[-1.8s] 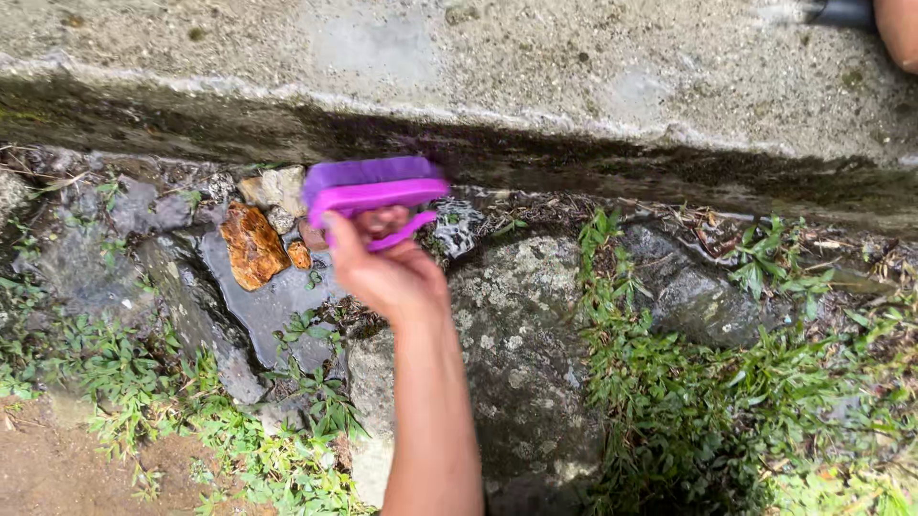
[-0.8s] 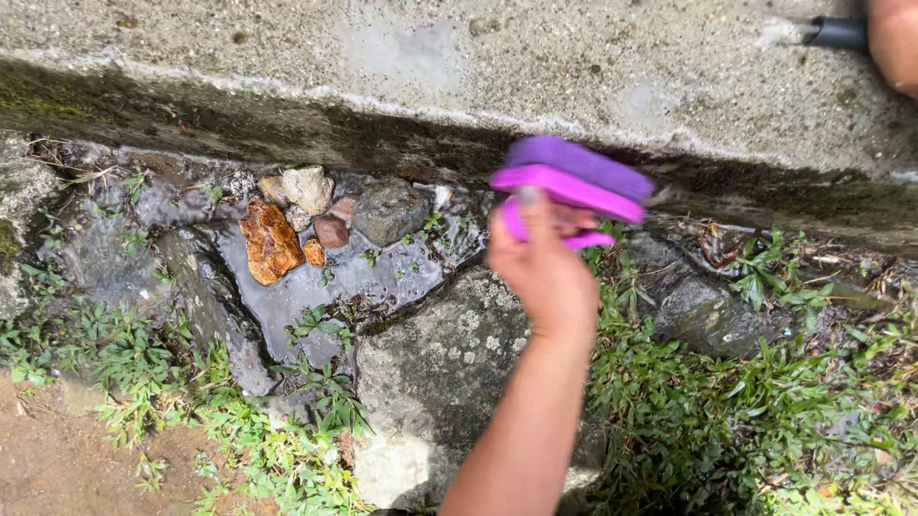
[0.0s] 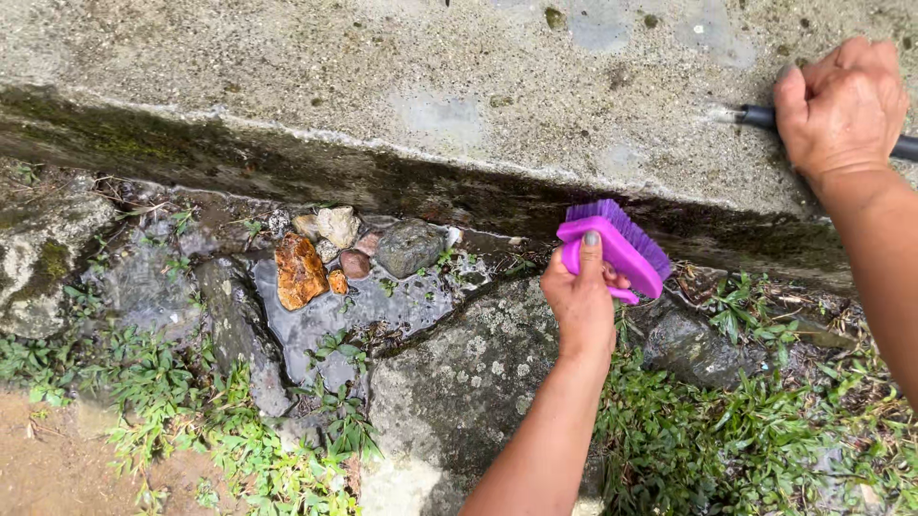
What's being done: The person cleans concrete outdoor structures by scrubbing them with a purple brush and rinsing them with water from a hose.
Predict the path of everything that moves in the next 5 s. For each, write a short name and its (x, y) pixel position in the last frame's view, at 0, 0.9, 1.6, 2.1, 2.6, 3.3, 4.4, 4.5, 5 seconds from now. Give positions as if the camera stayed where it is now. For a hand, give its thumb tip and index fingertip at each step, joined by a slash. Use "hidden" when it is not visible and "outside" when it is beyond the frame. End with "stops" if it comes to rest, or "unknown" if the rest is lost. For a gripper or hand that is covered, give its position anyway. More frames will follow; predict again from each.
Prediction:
purple scrub brush: (614, 249) (590, 260) (433, 289) (416, 264) (414, 340) stops
black water hose: (760, 116) (579, 172) (606, 129) (580, 177) (605, 195) (617, 172) (643, 207) (638, 208) (669, 210)
left hand: (588, 235)/(595, 248) (562, 247)/(578, 253) (453, 253)/(448, 250) (438, 283)/(420, 273) (471, 325)/(476, 345) (477, 322)/(487, 316) (449, 182)/(444, 150) (447, 187)/(440, 152) (490, 225)/(448, 149)
right hand: (804, 91)/(814, 98) (606, 123)/(604, 116) (638, 95)/(623, 85) (614, 129)/(597, 101) (635, 143)/(630, 117) (649, 132)/(651, 93) (677, 168)/(676, 125) (673, 170)/(672, 130) (648, 223)/(655, 125)

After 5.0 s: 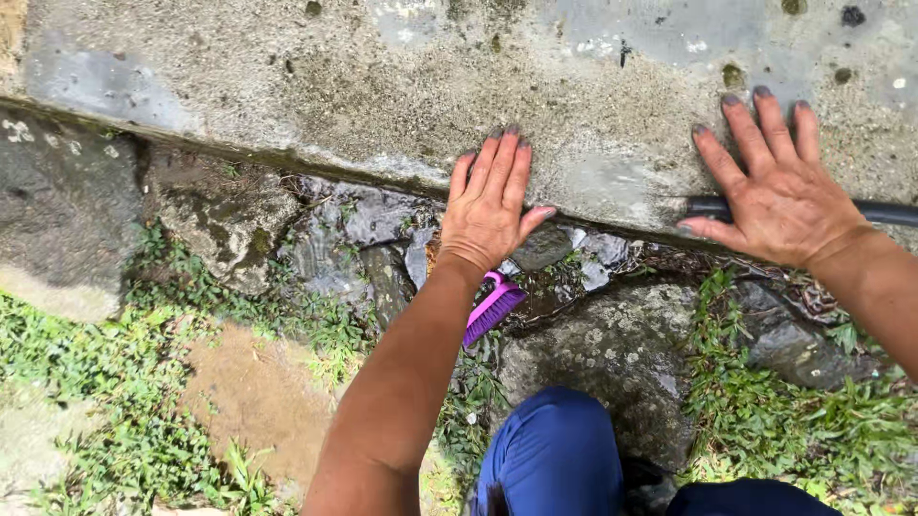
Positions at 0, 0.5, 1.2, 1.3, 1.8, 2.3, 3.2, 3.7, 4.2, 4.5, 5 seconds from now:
purple scrub brush: (492, 307) (492, 307) (492, 307) (492, 307) (483, 309) (398, 233) (543, 236) (589, 245) (600, 238) (397, 204) (477, 209)
black water hose: (707, 208) (691, 193) (644, 151) (645, 149) (648, 143) (635, 139) (647, 171) (641, 183) (642, 175) (647, 180) (655, 181)
left hand: (551, 210)/(522, 147) (539, 192)/(518, 129) (463, 278)/(445, 259) (492, 296)/(457, 266) (521, 303)/(476, 285) (410, 223)/(424, 228) (560, 215)/(546, 232) (585, 225)/(566, 238) (587, 224)/(572, 231) (398, 214)/(411, 221) (474, 206)/(471, 219)
right hand: (687, 217)/(707, 131) (666, 212)/(683, 115) (625, 170)/(622, 81) (622, 168)/(616, 78) (627, 161)/(616, 76) (614, 157)/(606, 72) (627, 182)/(625, 97) (622, 195)/(626, 110) (623, 192)/(630, 104) (625, 191)/(637, 102) (630, 190)/(643, 100)

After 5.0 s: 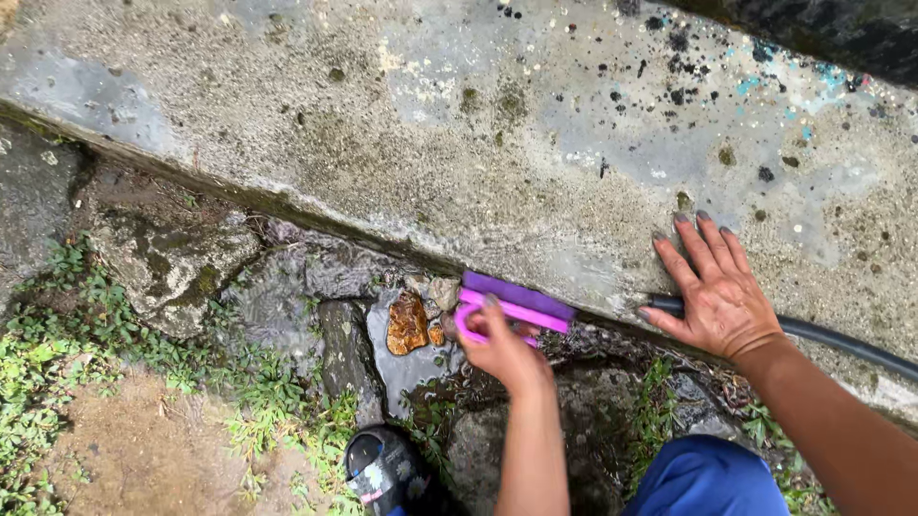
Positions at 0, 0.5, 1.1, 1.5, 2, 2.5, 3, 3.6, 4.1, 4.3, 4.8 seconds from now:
purple scrub brush: (514, 308) (575, 265) (689, 233) (744, 199) (739, 188) (710, 169) (762, 142) (757, 165) (772, 160) (757, 154) (798, 149)
black water hose: (666, 304) (711, 284) (805, 235) (789, 242) (785, 239) (781, 234) (773, 243) (764, 252) (773, 251) (773, 249) (764, 240)
left hand: (493, 298)/(486, 309) (592, 274)/(538, 246) (663, 254)/(647, 200) (701, 216)/(730, 161) (701, 220)/(717, 165) (679, 193)/(690, 136) (728, 169)/(743, 109) (729, 181)/(741, 142) (736, 182)/(747, 142) (723, 179)/(739, 133) (755, 169)/(784, 109)
right hand: (642, 308)/(659, 232) (685, 299)/(711, 243) (811, 237)/(828, 210) (813, 237)/(811, 215) (801, 237)/(804, 213) (798, 232)/(799, 210) (792, 237)/(793, 216) (782, 246)/(784, 223) (789, 247)/(790, 223) (787, 249)/(788, 226) (781, 232)/(784, 208)

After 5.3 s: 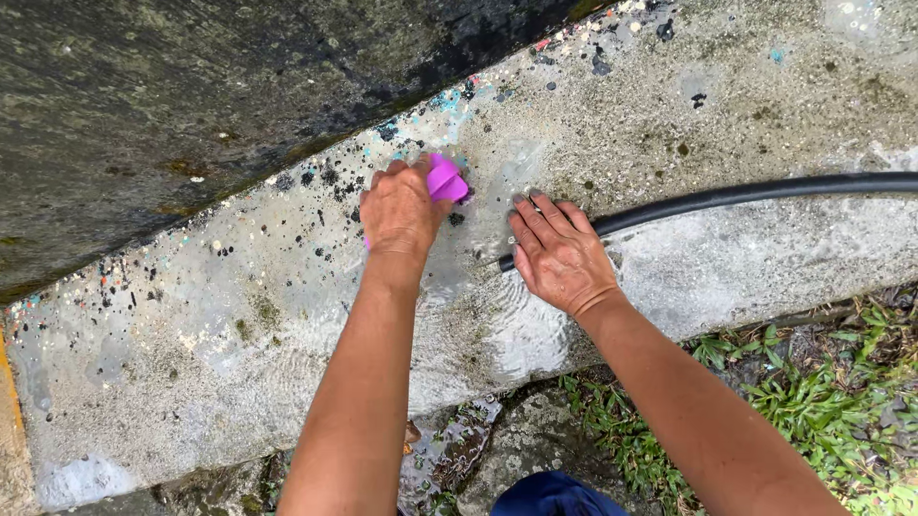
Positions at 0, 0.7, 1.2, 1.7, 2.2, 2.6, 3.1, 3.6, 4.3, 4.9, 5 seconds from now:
purple scrub brush: (440, 182) (455, 179) (480, 146) (465, 130) (482, 167) (492, 164) (482, 191) (431, 291) (340, 337) stops
black water hose: (508, 262) (510, 267) (637, 127) (631, 126) (637, 118) (625, 115) (596, 113) (723, 139) (734, 120) (534, 89) (523, 98)
left hand: (452, 208)/(435, 161) (467, 197)/(449, 148) (493, 175)/(466, 128) (473, 166)/(444, 114) (480, 190)/(452, 142) (498, 192)/(463, 148) (504, 206)/(468, 184) (449, 305)/(409, 283) (360, 335)/(325, 346) (355, 337)/(324, 343) (353, 338)/(322, 345)
right hand: (518, 248)/(517, 216) (514, 280)/(511, 231) (638, 139)/(647, 92) (636, 136)/(644, 89) (637, 132)/(651, 81) (630, 126)/(648, 77) (607, 130)/(620, 80) (729, 152)/(752, 110) (749, 140)/(761, 106) (552, 106)/(548, 82) (535, 113)/(530, 91)

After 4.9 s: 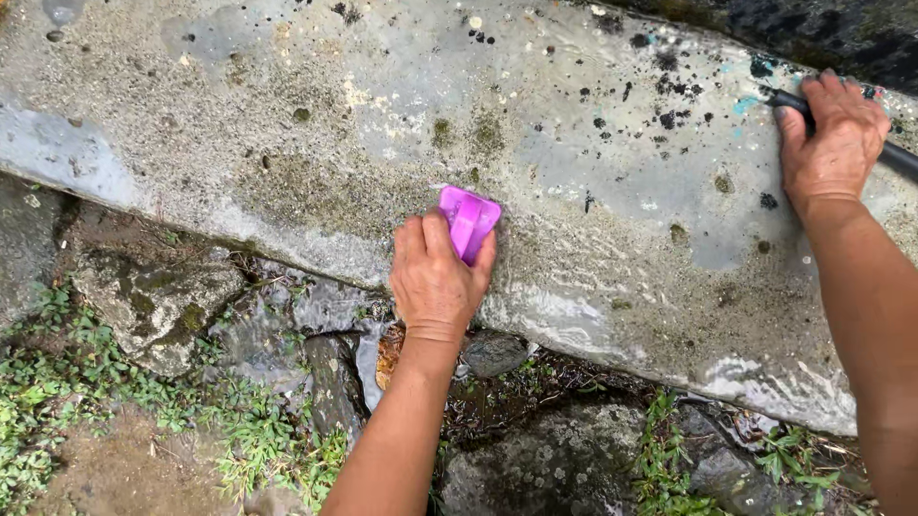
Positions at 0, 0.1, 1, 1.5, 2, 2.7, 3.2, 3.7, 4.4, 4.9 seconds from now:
purple scrub brush: (466, 224) (468, 225) (470, 224) (465, 214) (358, 293) (442, 316) (450, 317) (558, 352) (503, 332) (626, 345)
black water hose: (787, 102) (782, 103) (619, 185) (608, 216) (594, 237) (591, 236) (587, 234) (583, 237) (582, 224) (568, 209)
left hand: (487, 234)/(442, 218) (486, 233)/(441, 219) (494, 233)/(444, 216) (489, 224)/(434, 207) (349, 288)/(332, 292) (427, 307)/(434, 321) (424, 305)/(435, 332) (547, 354)/(551, 361) (477, 325)/(492, 340) (632, 366)/(626, 351)
right hand: (791, 130)/(809, 106) (780, 125)/(797, 101) (621, 194)/(632, 164) (613, 220)/(617, 191) (600, 241)/(600, 217) (596, 245)/(596, 222) (592, 242)/(594, 218) (592, 242)/(590, 215) (585, 225)/(582, 195) (574, 217)/(566, 186)

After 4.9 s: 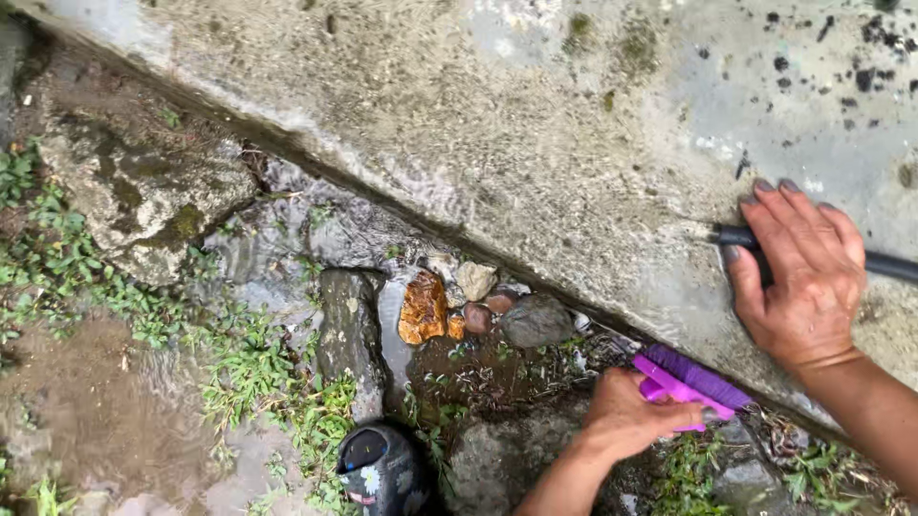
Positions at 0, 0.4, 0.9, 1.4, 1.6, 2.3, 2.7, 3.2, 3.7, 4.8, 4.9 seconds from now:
purple scrub brush: (688, 387) (438, 269) (556, 319) (413, 256) (441, 234) (400, 234) (417, 226) (455, 234) (499, 263) (423, 235) (417, 219)
black water hose: (733, 235) (728, 215) (736, 183) (661, 171) (658, 150) (659, 158) (660, 167) (659, 161) (664, 185) (666, 193) (670, 192)
left hand: (696, 414)/(682, 391) (437, 304)/(432, 291) (556, 332)/(546, 310) (448, 243)/(443, 252) (471, 255)/(466, 275) (442, 225)/(434, 238) (457, 236)/(435, 234) (470, 261)/(440, 256) (509, 295)/(472, 289) (411, 240)/(424, 248) (389, 222)/(409, 238)
right hand: (736, 247)/(747, 208) (738, 233)/(750, 200) (729, 186)/(755, 158) (663, 172)/(674, 135) (664, 159)/(673, 129) (665, 166)/(682, 134) (668, 176)/(683, 148) (663, 184)/(678, 158) (666, 190)/(681, 165) (666, 205)/(682, 182) (673, 209)/(687, 186)

